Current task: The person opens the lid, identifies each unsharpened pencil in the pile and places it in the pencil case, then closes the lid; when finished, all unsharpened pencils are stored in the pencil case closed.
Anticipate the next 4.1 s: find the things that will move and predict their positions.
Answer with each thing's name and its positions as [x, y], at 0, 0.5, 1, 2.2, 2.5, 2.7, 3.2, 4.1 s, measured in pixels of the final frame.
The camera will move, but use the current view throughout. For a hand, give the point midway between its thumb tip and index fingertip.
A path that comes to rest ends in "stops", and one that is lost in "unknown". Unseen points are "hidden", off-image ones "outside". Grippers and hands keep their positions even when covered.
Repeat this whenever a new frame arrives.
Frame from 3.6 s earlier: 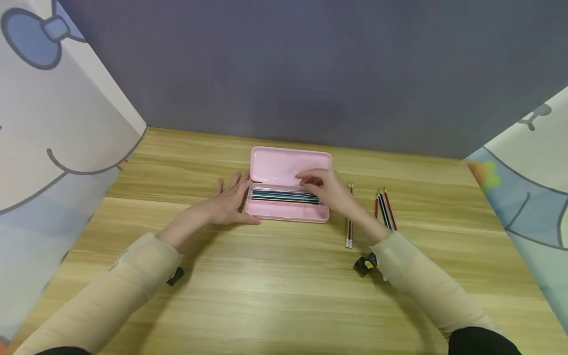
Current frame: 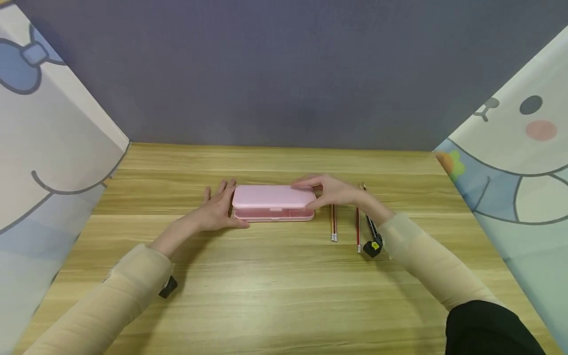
left hand: [240, 204] [244, 206] [257, 208] unknown
right hand: [298, 198] [295, 206] [293, 209] stops

